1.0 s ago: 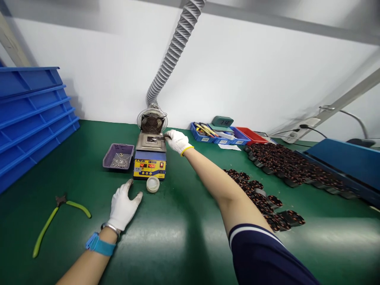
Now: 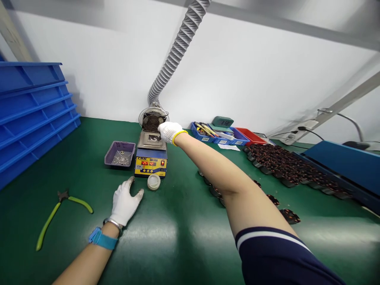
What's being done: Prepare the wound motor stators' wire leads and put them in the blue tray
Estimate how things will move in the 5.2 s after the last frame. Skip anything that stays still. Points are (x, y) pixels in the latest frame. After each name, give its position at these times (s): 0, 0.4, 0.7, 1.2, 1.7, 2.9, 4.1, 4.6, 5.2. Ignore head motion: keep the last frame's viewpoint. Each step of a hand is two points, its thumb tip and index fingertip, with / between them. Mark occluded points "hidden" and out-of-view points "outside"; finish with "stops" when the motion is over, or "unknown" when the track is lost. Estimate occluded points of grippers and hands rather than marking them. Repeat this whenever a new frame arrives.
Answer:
thin metal scraper: (159, 135) (163, 135) (160, 137) (158, 141) (150, 141) hidden hidden (154, 135) (151, 135)
right hand: (163, 133)/(160, 133) (164, 138)/(163, 140) (161, 139)/(160, 142) (159, 142)/(157, 143) (149, 143)/(147, 142) (146, 132)/(150, 130) (149, 135)/(151, 132) (150, 130)/(152, 125) (148, 126)/(154, 123)

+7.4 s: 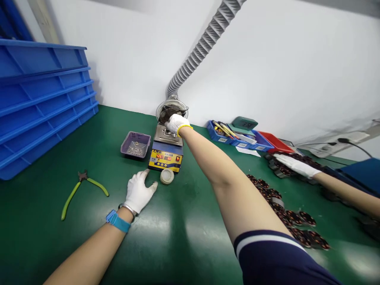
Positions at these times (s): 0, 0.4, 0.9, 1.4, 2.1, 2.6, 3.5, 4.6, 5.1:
right hand: (166, 123)/(169, 122) (167, 127)/(170, 129) (168, 124)/(170, 127) (165, 122)/(168, 122) (164, 130)/(168, 129) (175, 130)/(174, 131) (169, 123)/(171, 123) unknown

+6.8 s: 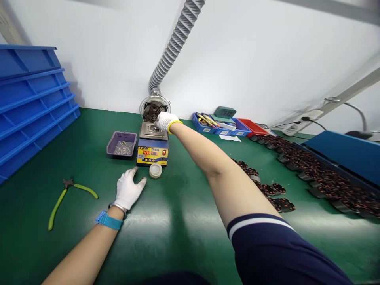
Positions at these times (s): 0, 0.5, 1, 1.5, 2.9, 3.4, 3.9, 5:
thin metal scraper: (156, 124) (154, 123) (154, 125) (156, 124) (172, 125) (168, 135) (163, 137) (163, 134)
right hand: (156, 123)/(158, 120) (154, 118)/(156, 117) (154, 121)/(157, 120) (157, 121)/(159, 121) (179, 125)/(176, 125) (171, 137)/(170, 134) (161, 139)/(162, 141) (162, 137)/(162, 133)

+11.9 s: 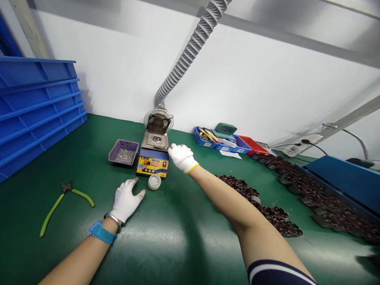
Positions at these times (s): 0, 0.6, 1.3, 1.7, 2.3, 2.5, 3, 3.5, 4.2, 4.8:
thin metal scraper: (163, 147) (165, 148) (164, 146) (139, 179) (140, 143) (144, 140) (147, 138) stops
left hand: (140, 189)/(137, 180) (140, 189)/(138, 179) (141, 189)/(138, 180) (146, 193)/(144, 186) (142, 144)/(138, 149) (145, 138)/(141, 140) (147, 140)/(143, 142) (149, 141)/(145, 142) stops
right hand: (171, 150)/(172, 150) (173, 150)/(174, 151) (175, 150)/(174, 150) (149, 191)/(150, 191) outside/(152, 269) outside/(150, 270) outside/(144, 262) outside/(146, 261) outside/(150, 260) outside/(150, 259)

